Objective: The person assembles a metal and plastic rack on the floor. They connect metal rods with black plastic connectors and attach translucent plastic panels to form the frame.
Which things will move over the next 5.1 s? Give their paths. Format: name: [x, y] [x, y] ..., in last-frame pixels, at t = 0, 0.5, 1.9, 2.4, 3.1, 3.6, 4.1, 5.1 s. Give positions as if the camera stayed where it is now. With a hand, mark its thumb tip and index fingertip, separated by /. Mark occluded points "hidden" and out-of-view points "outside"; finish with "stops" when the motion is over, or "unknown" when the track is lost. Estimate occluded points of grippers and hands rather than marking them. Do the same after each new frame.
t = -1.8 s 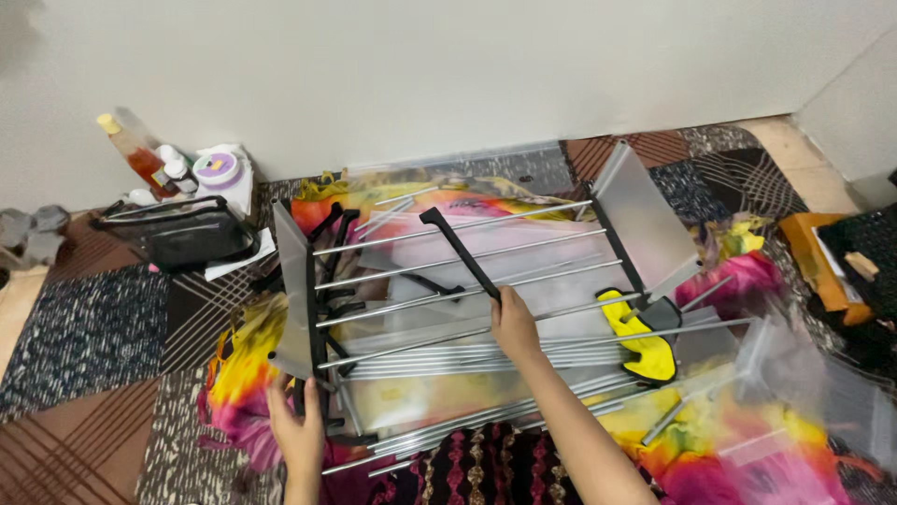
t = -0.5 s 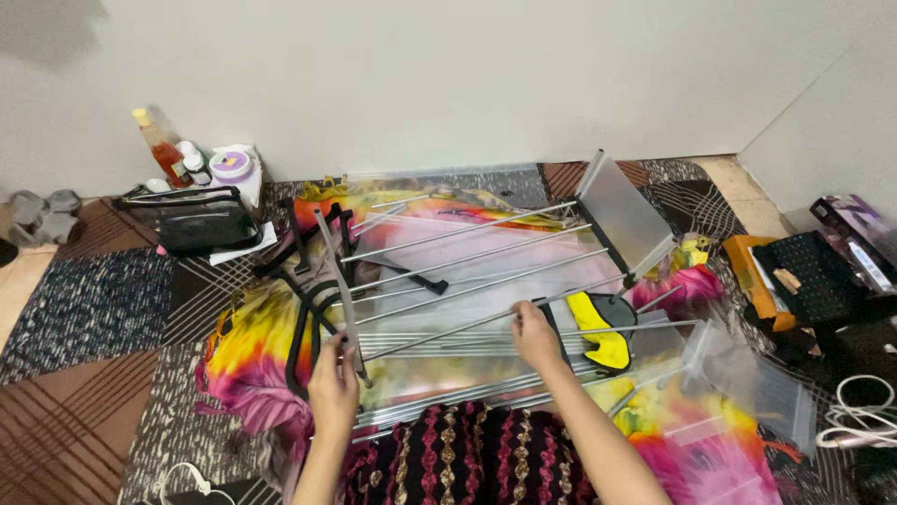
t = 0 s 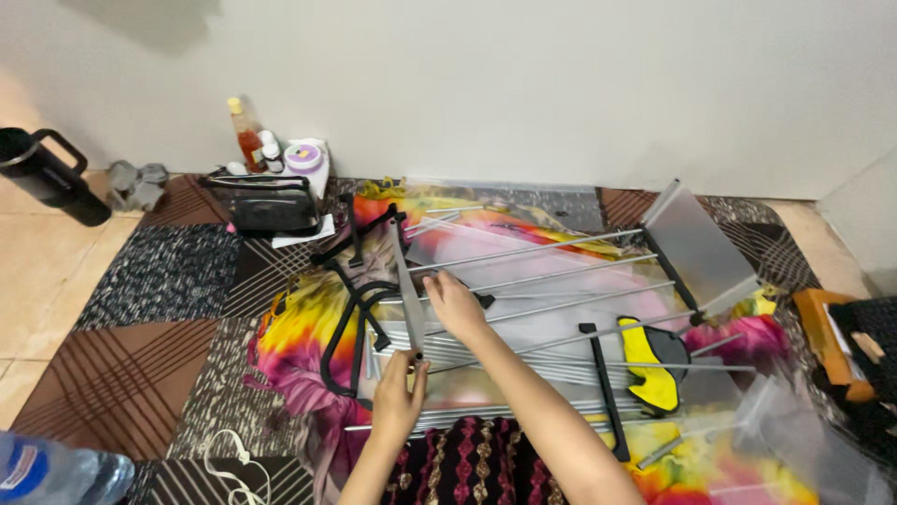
translucent plastic panel: [408, 292] [406, 302] [403, 291] [396, 283] [406, 285] [412, 278] [406, 269] [421, 244]
left hand: [426, 365]/[417, 353] [431, 361]/[416, 367] [427, 375]/[418, 375] stops
right hand: [427, 280]/[436, 285] [388, 245]/[409, 236] [411, 324]/[428, 334] [403, 324]/[426, 328] [382, 222]/[399, 219] [420, 316]/[444, 326] [417, 253]/[447, 278] [430, 175]/[448, 187]

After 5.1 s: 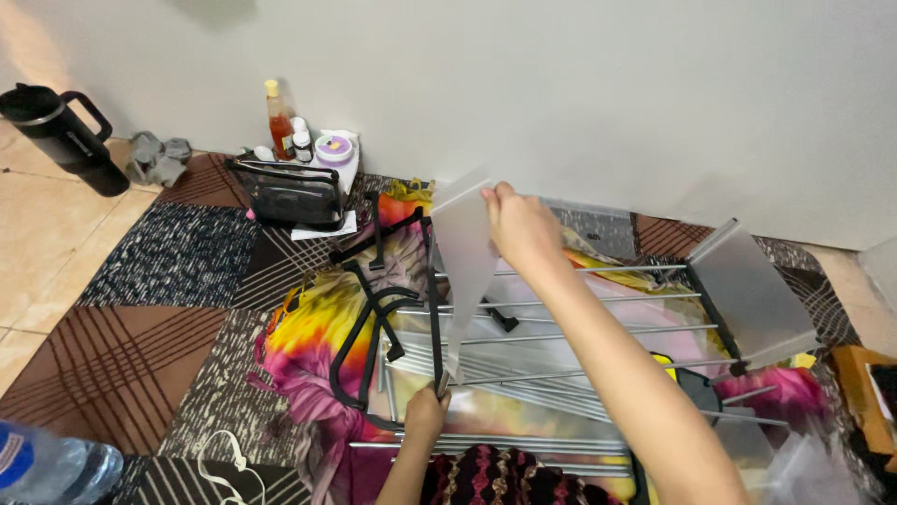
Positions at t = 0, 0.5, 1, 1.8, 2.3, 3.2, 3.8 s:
translucent plastic panel: [464, 260] [469, 299] [516, 297] [415, 316] [474, 275] [447, 284] [418, 296]
left hand: [448, 391]/[438, 390] [445, 391]/[437, 388] [430, 382]/[410, 366] [462, 331]/[446, 320] [395, 320]/[400, 315] [423, 357]/[431, 348] [433, 374]/[426, 356]
right hand: [484, 188]/[498, 202] [444, 313]/[463, 330] [530, 311]/[514, 325] [459, 384]/[482, 349] [480, 321]/[486, 309] [442, 334]/[456, 309] [437, 346]/[445, 339]

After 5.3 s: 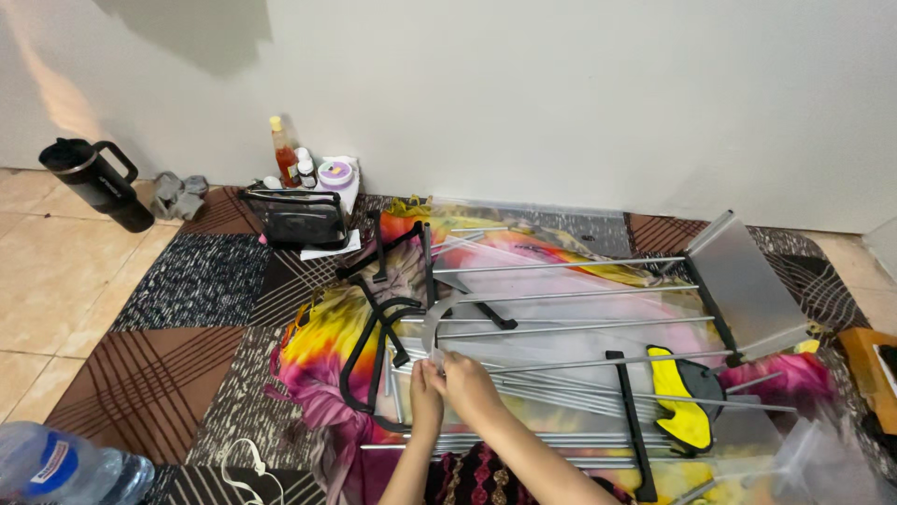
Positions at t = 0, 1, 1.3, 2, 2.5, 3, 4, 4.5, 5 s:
metal rod rack frame: [575, 309] [574, 314] [571, 310] [567, 299] [564, 301] [567, 302] [601, 295] [650, 301] [655, 299]
translucent plastic panel: [435, 325] [436, 322] [435, 324] [411, 313] [393, 312] [405, 337] [446, 302] [570, 291] [569, 298]
translucent plastic panel: [743, 286] [735, 277] [732, 272] [722, 258] [718, 267] [730, 273] [761, 254] [784, 231] [791, 234]
left hand: [428, 364]/[430, 358] [434, 410]/[436, 400] [395, 329]/[400, 327] [406, 267]/[398, 264] [376, 273]/[369, 269] [337, 286]/[340, 267] [499, 395]/[484, 395] [577, 423]/[564, 409] [540, 366]/[539, 359]
right hand: [426, 365]/[441, 360] [481, 290]/[477, 273] [450, 278]/[442, 259] [435, 260]/[421, 240] [439, 253]/[433, 224] [428, 386]/[435, 370] [485, 355]/[495, 345] [610, 355]/[615, 354] [604, 380]/[615, 377]

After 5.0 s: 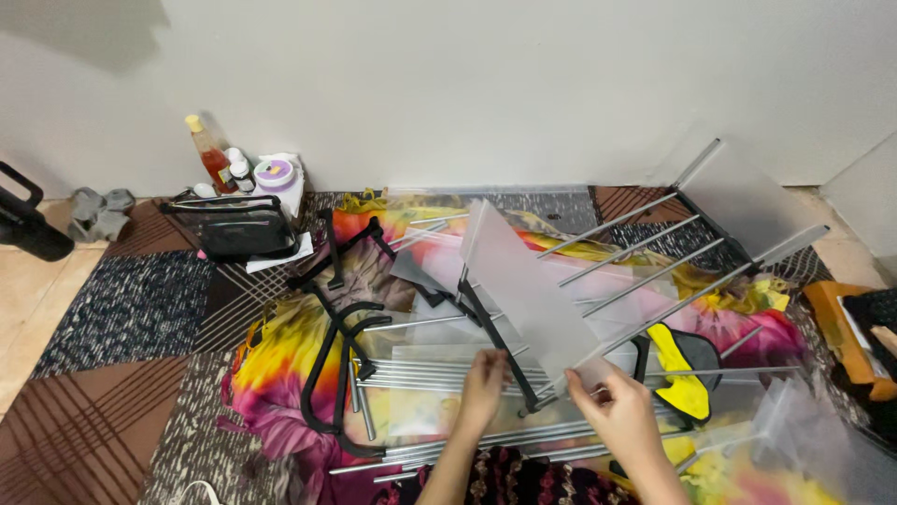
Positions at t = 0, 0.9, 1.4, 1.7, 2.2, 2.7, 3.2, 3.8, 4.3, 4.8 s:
translucent plastic panel: [526, 295] [541, 302] [544, 301] [542, 299] [548, 299] [554, 302] [541, 300] [524, 300] [518, 320] [503, 338]
left hand: [506, 362]/[506, 354] [496, 284]/[494, 272] [461, 247]/[464, 233] [465, 253]/[470, 241] [463, 253]/[468, 243] [470, 252]/[471, 247] [471, 258]/[466, 234] [447, 222]/[471, 233] [455, 235]/[478, 255] [449, 258]/[466, 275]
right hand: [569, 378]/[581, 373] [506, 199]/[518, 190] [527, 198]/[532, 194] [526, 198]/[531, 196] [535, 200]/[538, 202] [543, 206]/[545, 211] [510, 204]/[512, 200] [613, 370]/[594, 336] [552, 402]/[567, 414] [535, 411]/[547, 426]

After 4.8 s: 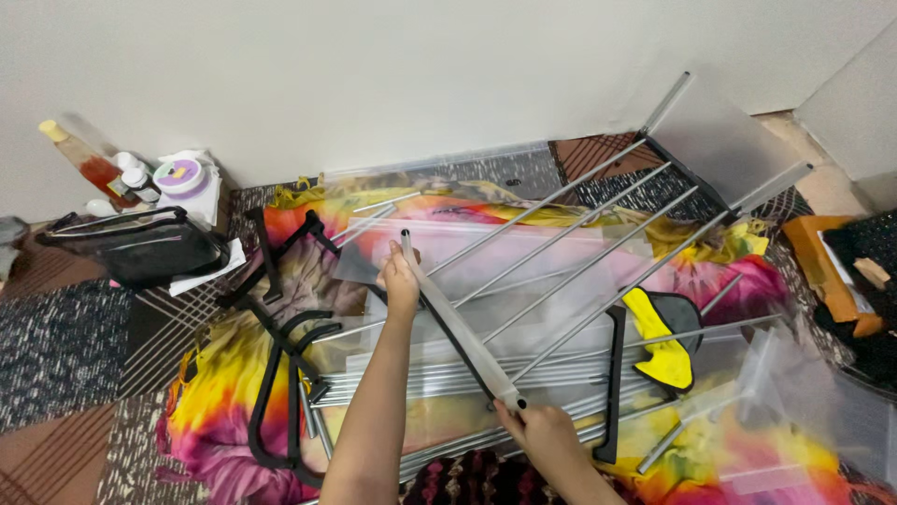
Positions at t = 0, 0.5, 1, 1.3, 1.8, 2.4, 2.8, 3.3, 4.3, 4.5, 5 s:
metal rod rack frame: [575, 257] [569, 255] [572, 257] [512, 260] [419, 269] [454, 260] [438, 250] [493, 265] [593, 219] [562, 230] [529, 241]
translucent plastic panel: [460, 330] [456, 323] [452, 304] [349, 275] [216, 273] [255, 209] [206, 151] [314, 138] [743, 92] [706, 88] [673, 110]
translucent plastic panel: [722, 140] [709, 143] [723, 142] [711, 181] [613, 223] [662, 243] [654, 268] [711, 360] [506, 308] [445, 274] [416, 274]
left hand: [392, 248]/[416, 262] [391, 266]/[400, 260] [524, 393]/[457, 349] [389, 371]/[373, 350] [242, 356]/[247, 346] [238, 257]/[217, 256] [418, 325]/[397, 318] [476, 347]/[461, 318] [500, 401]/[462, 340] [539, 382]/[460, 340] [478, 349]/[441, 311]
right hand: [498, 411]/[514, 424] [517, 433]/[514, 383] [554, 356]/[539, 336] [462, 358]/[445, 337] [637, 288]/[702, 263] [676, 286]/[673, 256] [626, 329]/[645, 288] [595, 453]/[610, 411] [428, 197]/[420, 176] [436, 211]/[432, 205] [507, 345]/[491, 334]

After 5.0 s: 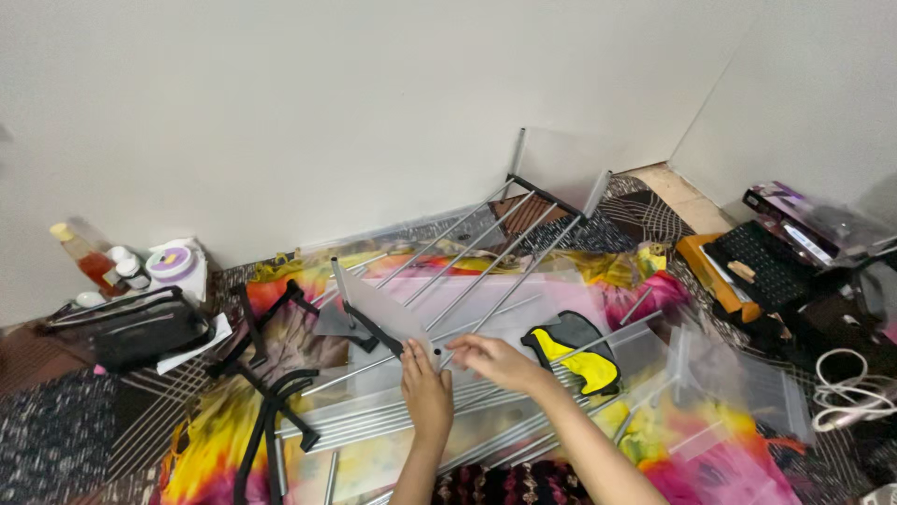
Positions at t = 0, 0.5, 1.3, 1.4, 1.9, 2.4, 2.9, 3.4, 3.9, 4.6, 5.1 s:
metal rod rack frame: [474, 274] [447, 282] [439, 282] [442, 278] [443, 284] [438, 277] [447, 278] [462, 280] [455, 281] [460, 280] [447, 279]
translucent plastic panel: [558, 168] [546, 185] [529, 187] [533, 184] [521, 197] [512, 183] [525, 189] [548, 188] [541, 190] [545, 191] [531, 193]
translucent plastic panel: [385, 311] [349, 325] [335, 345] [355, 341] [358, 357] [343, 338] [354, 333] [372, 340] [358, 346] [345, 359] [350, 350]
left hand: [444, 370]/[409, 340] [409, 396]/[394, 397] [413, 407]/[407, 410] [412, 407]/[406, 411] [338, 364]/[362, 356] [349, 363]/[372, 354] [401, 391]/[415, 387] [399, 395]/[414, 394] [393, 389]/[413, 403] [399, 395]/[415, 401] [398, 397]/[412, 401]
right hand: [465, 355]/[452, 351] [375, 376]/[395, 372] [373, 373]/[389, 375] [358, 367]/[391, 361] [289, 287]/[308, 284] [289, 289]/[313, 284] [394, 392]/[420, 380] [404, 382]/[430, 374] [404, 372]/[412, 371] [391, 378]/[422, 363] [301, 299]/[310, 296]

